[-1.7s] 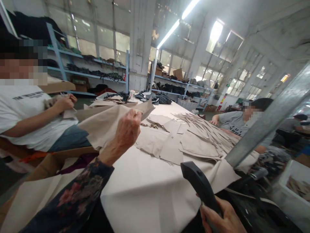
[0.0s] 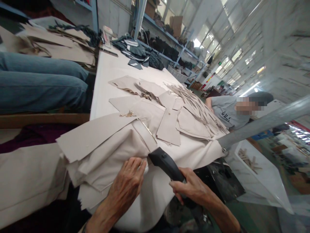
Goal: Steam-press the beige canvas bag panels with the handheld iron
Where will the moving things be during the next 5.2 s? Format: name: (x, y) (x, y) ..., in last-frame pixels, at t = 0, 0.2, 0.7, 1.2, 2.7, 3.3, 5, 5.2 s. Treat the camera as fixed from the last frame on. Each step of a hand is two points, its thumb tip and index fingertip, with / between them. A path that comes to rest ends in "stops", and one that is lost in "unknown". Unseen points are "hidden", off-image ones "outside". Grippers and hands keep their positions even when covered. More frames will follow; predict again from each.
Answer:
black handheld iron: (168, 166) (168, 166) (174, 165) (187, 152) outside (193, 215) hidden (197, 170)
beige canvas bag panel: (106, 154) (106, 154) (105, 154) (114, 148) outside outside (141, 152) (135, 174)
left hand: (139, 174)/(147, 163) (139, 173)/(148, 162) (139, 173)/(147, 163) (139, 153)/(139, 156) outside/(164, 208) outside/(160, 205) (145, 127)/(140, 131) (143, 141)/(139, 147)
right hand: (172, 184)/(174, 188) (171, 181)/(175, 186) (180, 182)/(182, 188) (187, 167)/(190, 174) outside outside unknown

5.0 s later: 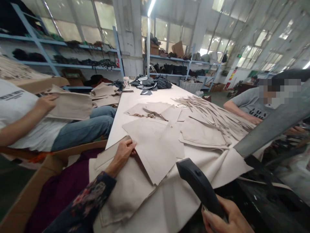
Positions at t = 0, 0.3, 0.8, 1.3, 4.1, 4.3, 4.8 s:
black handheld iron: hidden (184, 185) (153, 153) (183, 158) (162, 192) (169, 178) (165, 175)
beige canvas bag panel: (137, 167) (126, 187) (124, 189) (105, 127) (130, 167) (131, 167) (133, 166)
left hand: (139, 144)/(136, 148) (134, 156)/(132, 162) (134, 168)/(134, 176) (94, 100)/(96, 108) (144, 194)/(151, 191) unknown

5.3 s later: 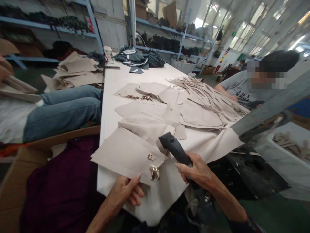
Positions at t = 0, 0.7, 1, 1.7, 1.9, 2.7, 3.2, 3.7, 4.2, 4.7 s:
black handheld iron: (176, 150) (190, 168) (186, 167) (185, 168) (185, 167) (185, 168) (185, 167) (186, 168) (194, 177) (172, 165)
beige canvas bag panel: (133, 146) (139, 147) (137, 148) (137, 144) (137, 143) stops
left hand: (142, 174)/(142, 185) (150, 157)/(153, 155) (151, 159)/(151, 160) (152, 156)/(154, 156) (153, 154)/(153, 157) (152, 153)/(154, 158) (155, 154)/(156, 156) (158, 156)/(155, 158) (156, 145)/(156, 148) (148, 132)/(148, 134)
right hand: (175, 163)/(180, 167) (193, 191)/(196, 192) (189, 192)/(192, 194) (189, 193)/(191, 195) (189, 193)/(191, 194) (187, 192)/(187, 190) (188, 192)/(186, 187) (190, 192)/(187, 188) (197, 203)/(195, 196) (175, 186)/(175, 183)

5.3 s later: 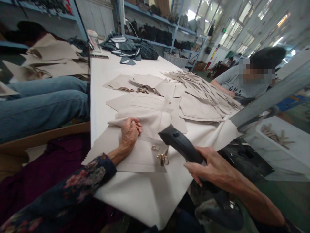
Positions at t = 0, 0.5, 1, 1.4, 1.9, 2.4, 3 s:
black handheld iron: (180, 144) (181, 146) (167, 145) (176, 132) (208, 158) (181, 181) (204, 180)
left hand: (135, 122)/(138, 122) (137, 125)/(141, 123) (136, 125)/(140, 123) (148, 133)/(150, 134) (153, 161)/(151, 165) (144, 180)/(152, 171) (144, 178)/(150, 171)
right hand: (184, 164)/(189, 169) (183, 162)/(188, 167) (174, 161)/(178, 162) (178, 147)/(182, 150) (213, 180)/(220, 189) (190, 211)/(189, 203) (218, 212)/(220, 215)

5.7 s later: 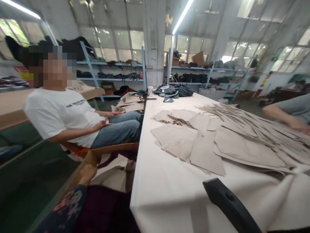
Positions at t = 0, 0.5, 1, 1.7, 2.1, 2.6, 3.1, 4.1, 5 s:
black handheld iron: hidden hidden hidden (200, 163) (204, 167) (229, 169) (270, 206) (234, 188) (250, 181)
beige canvas bag panel: (189, 146) (186, 144) (163, 170) (162, 169) (162, 169) (160, 162) (174, 152) (173, 154) (172, 151)

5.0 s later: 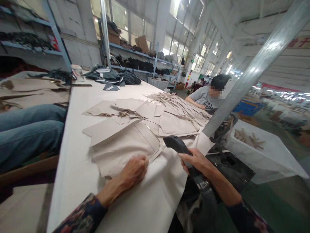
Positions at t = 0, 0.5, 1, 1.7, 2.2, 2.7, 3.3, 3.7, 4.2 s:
black handheld iron: (179, 148) (173, 154) (160, 146) (153, 137) (152, 143) (186, 145) (185, 173) (168, 161) (161, 145)
beige canvas bag panel: (121, 146) (125, 141) (132, 171) (131, 182) (132, 184) (92, 110) (113, 169) (112, 170) (114, 168)
left hand: (143, 160)/(145, 162) (120, 125)/(113, 117) (126, 143)/(123, 139) (127, 157)/(130, 147) (127, 158)/(129, 148) (98, 77)/(107, 78) (132, 190)/(141, 178) (131, 194)/(142, 183) (132, 191)/(138, 190)
right hand: (178, 155)/(182, 163) (176, 170)/(178, 176) (163, 162)/(166, 165) (154, 146)/(158, 154) (154, 151)/(158, 158) (188, 158)/(192, 168) (191, 192)/(195, 199) (170, 174)/(174, 179) (162, 151)/(164, 157)

